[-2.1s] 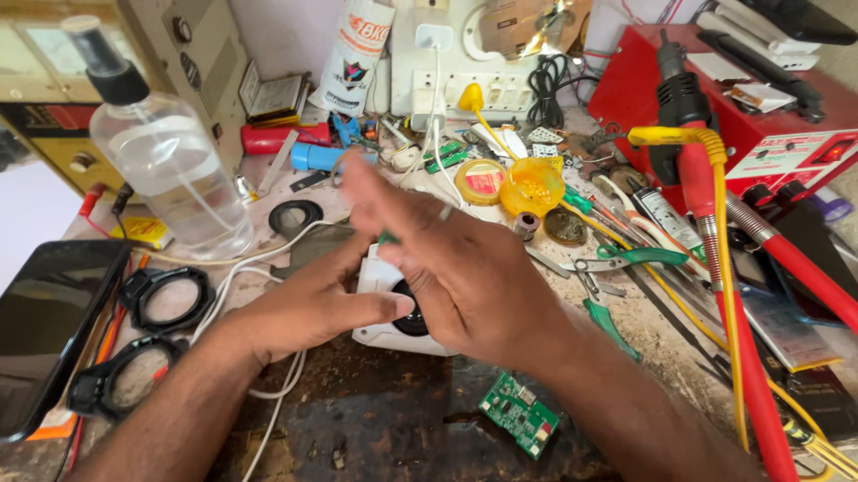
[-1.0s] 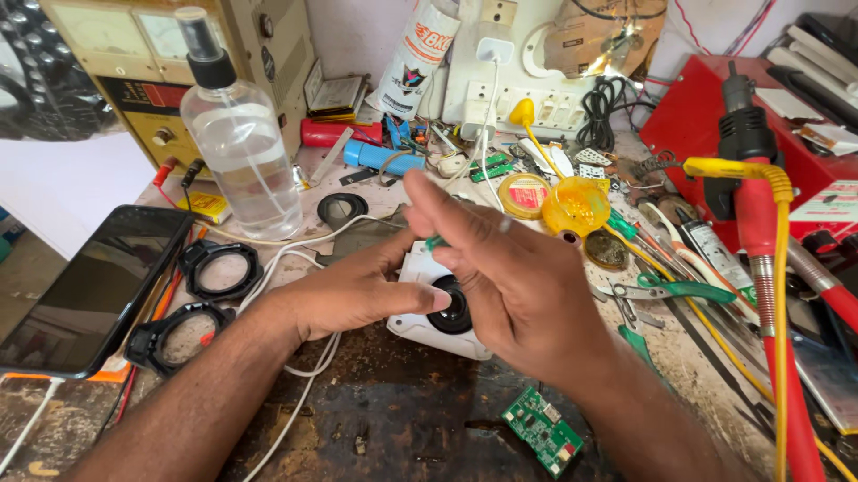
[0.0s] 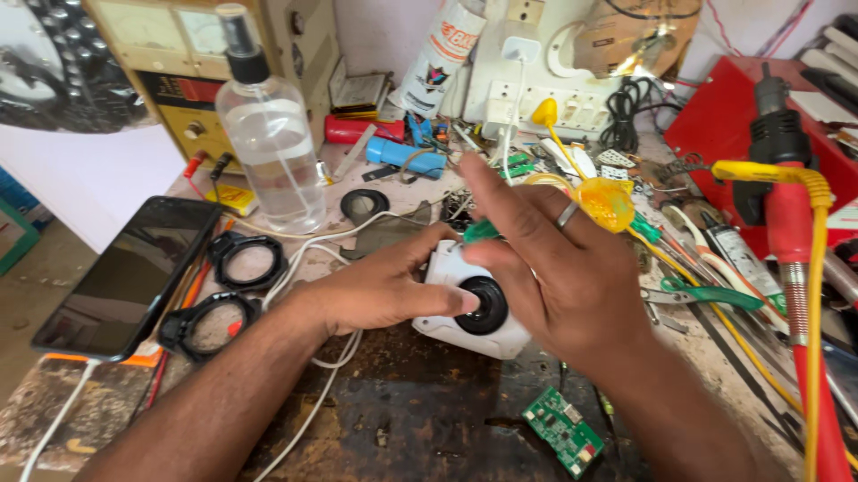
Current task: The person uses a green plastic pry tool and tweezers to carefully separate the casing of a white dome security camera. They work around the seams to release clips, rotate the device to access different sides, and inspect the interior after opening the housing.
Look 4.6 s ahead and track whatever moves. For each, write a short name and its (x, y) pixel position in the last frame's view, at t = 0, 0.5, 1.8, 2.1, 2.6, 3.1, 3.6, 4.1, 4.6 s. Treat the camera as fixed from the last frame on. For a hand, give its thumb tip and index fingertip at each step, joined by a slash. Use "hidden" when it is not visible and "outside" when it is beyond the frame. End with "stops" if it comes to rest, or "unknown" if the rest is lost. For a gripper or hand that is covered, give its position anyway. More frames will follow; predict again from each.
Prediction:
white and black camera-like speaker housing: (475, 303) (478, 287) (465, 239) (436, 202) (413, 190) (422, 202) (430, 209) (427, 211) (477, 287)
green-handled screwdriver: (479, 233) (494, 248) (555, 195) (577, 277) (402, 349) (547, 250) (529, 262) (582, 240) (631, 297)
left hand: (467, 308)/(468, 250) (478, 312)/(463, 246) (463, 251)/(437, 212) (426, 215)/(403, 181) (377, 174)/(391, 167) (385, 186)/(392, 164) (393, 182)/(405, 174) (394, 194)/(402, 179) (451, 264)/(442, 245)
right hand: (473, 250)/(481, 169) (473, 262)/(508, 178) (580, 203)/(622, 153) (560, 219)/(555, 207) (379, 366)/(368, 352) (508, 226)/(510, 218) (488, 227)/(493, 218) (541, 215)/(540, 189) (636, 302)/(678, 246)

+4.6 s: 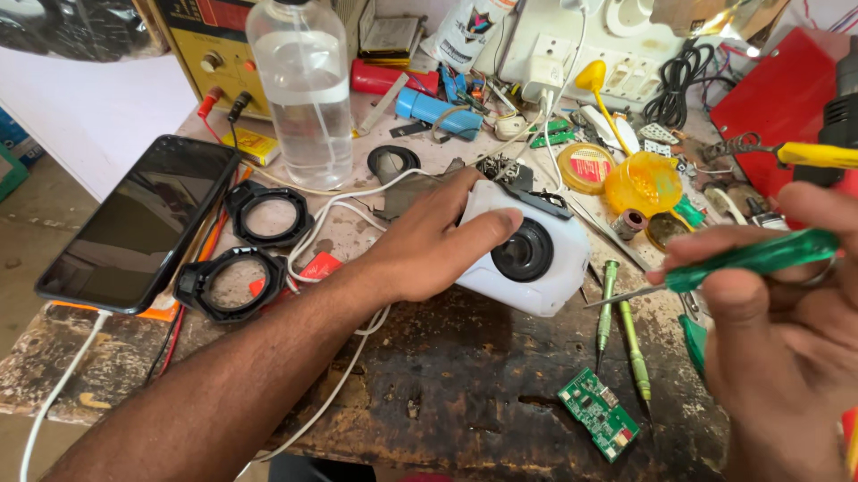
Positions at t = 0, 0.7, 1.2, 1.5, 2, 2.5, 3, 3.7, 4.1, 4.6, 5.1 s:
white and black camera-like speaker housing: (523, 249) (513, 256) (514, 257) (512, 251) (515, 258) (513, 258) (510, 258) (515, 273) (514, 270) (511, 261) (515, 261)
green-handled screwdriver: (717, 269) (635, 278) (610, 301) (600, 309) (584, 321) (580, 319) (585, 337) (592, 361) (601, 353) (613, 343) (619, 280)
left hand: (502, 222)/(484, 202) (507, 224)/(500, 194) (505, 228)/(498, 202) (505, 231)/(500, 199) (504, 234)/(502, 201) (505, 235)/(502, 204) (504, 238)/(499, 202) (500, 266)/(502, 216) (500, 266)/(502, 216) (502, 251)/(496, 205) (517, 221)/(483, 186)
right hand: (728, 274)/(781, 215) (617, 289)/(673, 224) (612, 316)/(629, 250) (588, 333)/(536, 283) (600, 338)/(597, 319) (597, 336)/(560, 289) (614, 361)/(576, 332) (609, 366)/(604, 317) (562, 417)/(510, 372) (593, 352)/(646, 316) (609, 277)/(634, 212)

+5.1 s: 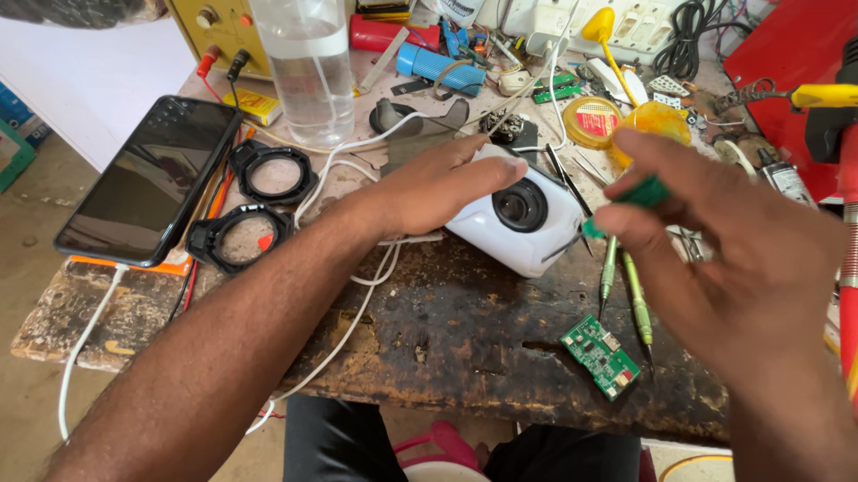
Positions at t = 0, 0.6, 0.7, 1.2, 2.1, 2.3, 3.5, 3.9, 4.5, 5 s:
green-handled screwdriver: (619, 212) (573, 274) (575, 277) (565, 292) (595, 310) (565, 325) (596, 325) (594, 309) (591, 286) (597, 280)
left hand: (518, 167)/(483, 139) (497, 202)/(499, 161) (500, 206)/(503, 150) (501, 210)/(500, 158) (508, 218)/(504, 162) (514, 218)/(508, 143) (504, 219)/(498, 171) (504, 215)/(504, 164) (504, 207)/(503, 156) (505, 209)/(500, 165)
right hand: (610, 210)/(635, 139) (579, 302)/(573, 220) (586, 303)/(582, 232) (570, 316)/(574, 259) (589, 324)/(623, 270) (581, 367)/(585, 320) (570, 309)/(608, 260) (569, 321)/(584, 291) (581, 301)/(605, 245) (590, 311)/(612, 244)

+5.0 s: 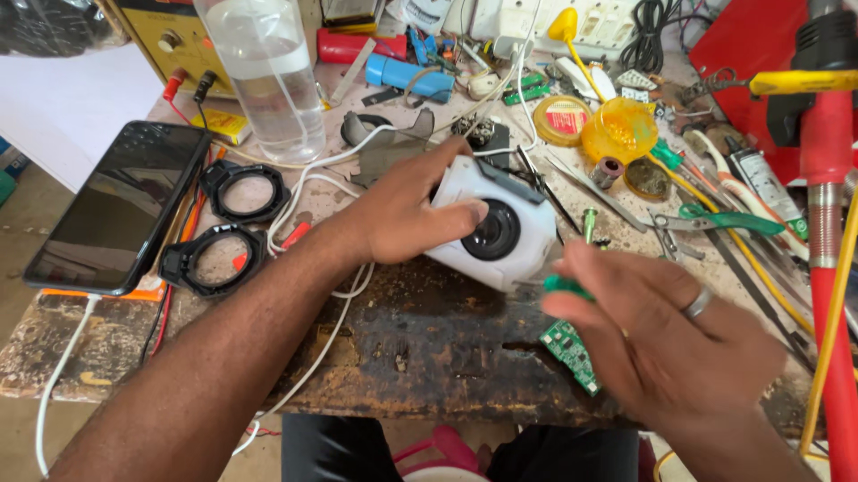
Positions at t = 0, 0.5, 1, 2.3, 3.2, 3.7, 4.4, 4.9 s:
white and black camera-like speaker housing: (489, 225) (483, 220) (488, 221) (489, 214) (487, 215) (494, 219) (505, 197) (519, 190)
green-handled screwdriver: (563, 285) (563, 285) (582, 263) (591, 217) (583, 237) (590, 236) (683, 208) (663, 214)
left hand: (475, 217)/(470, 173) (469, 207)/(466, 171) (477, 197)/(463, 151) (474, 185)/(464, 178) (477, 181)/(452, 149) (482, 197)/(459, 150) (482, 242)/(490, 142) (480, 231)/(510, 164)
right hand: (559, 316)/(574, 250) (557, 297)/(579, 230) (576, 269)/(596, 184) (582, 225)/(597, 129) (575, 253)/(570, 156) (583, 264)/(611, 164) (670, 198)/(718, 152) (659, 203)/(703, 161)

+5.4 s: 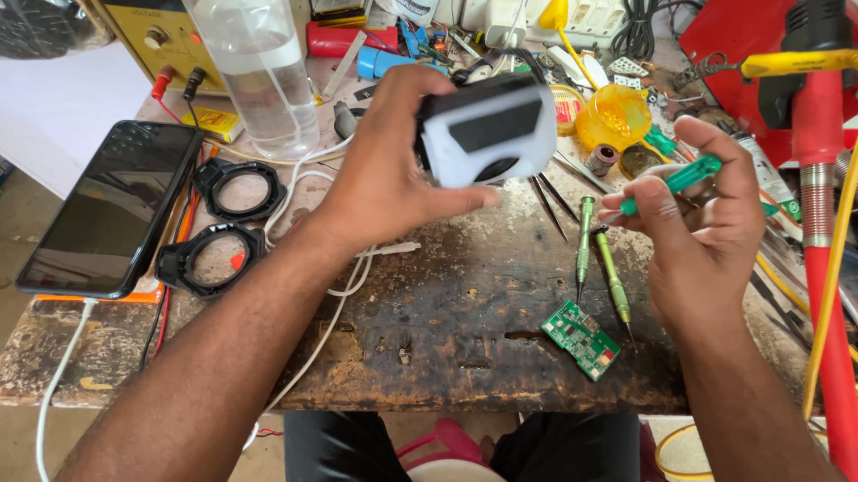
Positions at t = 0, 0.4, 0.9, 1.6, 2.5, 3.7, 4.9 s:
white and black camera-like speaker housing: (489, 131) (493, 127) (489, 180) (473, 183) (463, 184) (489, 170) (493, 197)
green-handled screwdriver: (660, 190) (579, 157) (569, 165) (563, 136) (586, 173) (580, 231) (566, 216)
left hand: (489, 199)/(448, 92) (468, 160)/(450, 92) (487, 152)/(467, 105) (485, 135)/(473, 118) (482, 139)/(455, 122) (536, 227)/(471, 108) (535, 230)/(480, 153)
right hand: (647, 184)/(682, 139) (535, 163)/(535, 89) (547, 159)/(511, 110) (567, 142)/(549, 97) (558, 175)/(605, 142) (577, 246)/(585, 209) (573, 226)/(553, 216)

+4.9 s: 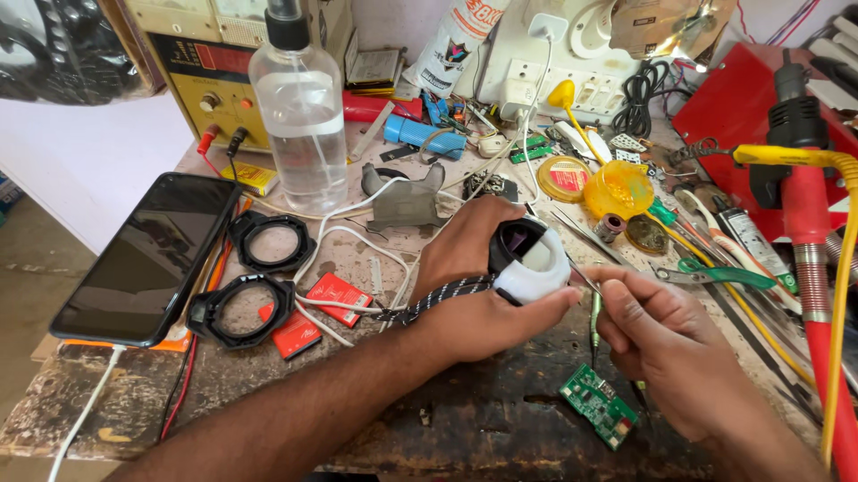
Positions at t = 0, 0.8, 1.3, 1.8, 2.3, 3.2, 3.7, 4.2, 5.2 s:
white and black camera-like speaker housing: (528, 262) (480, 247) (483, 250) (484, 248) (482, 248) (483, 258) stops
green-handled screwdriver: (587, 280) (603, 266) (630, 260) (600, 255) (573, 237) (576, 166) (590, 178) (584, 174) (593, 179)
left hand: (568, 295)/(517, 222) (506, 231)/(485, 192) (495, 228)/(497, 191) (494, 220)/(496, 189) (490, 216)/(491, 188) (500, 197)/(504, 220) (504, 200)/(505, 225) stops
right hand: (595, 290)/(574, 279) (590, 272)/(617, 270) (610, 264)/(663, 235) (584, 252)/(621, 229) (565, 252)/(587, 199) (563, 171)/(576, 85) (587, 181)/(585, 108) (575, 190)/(581, 103) (582, 179)/(596, 105)

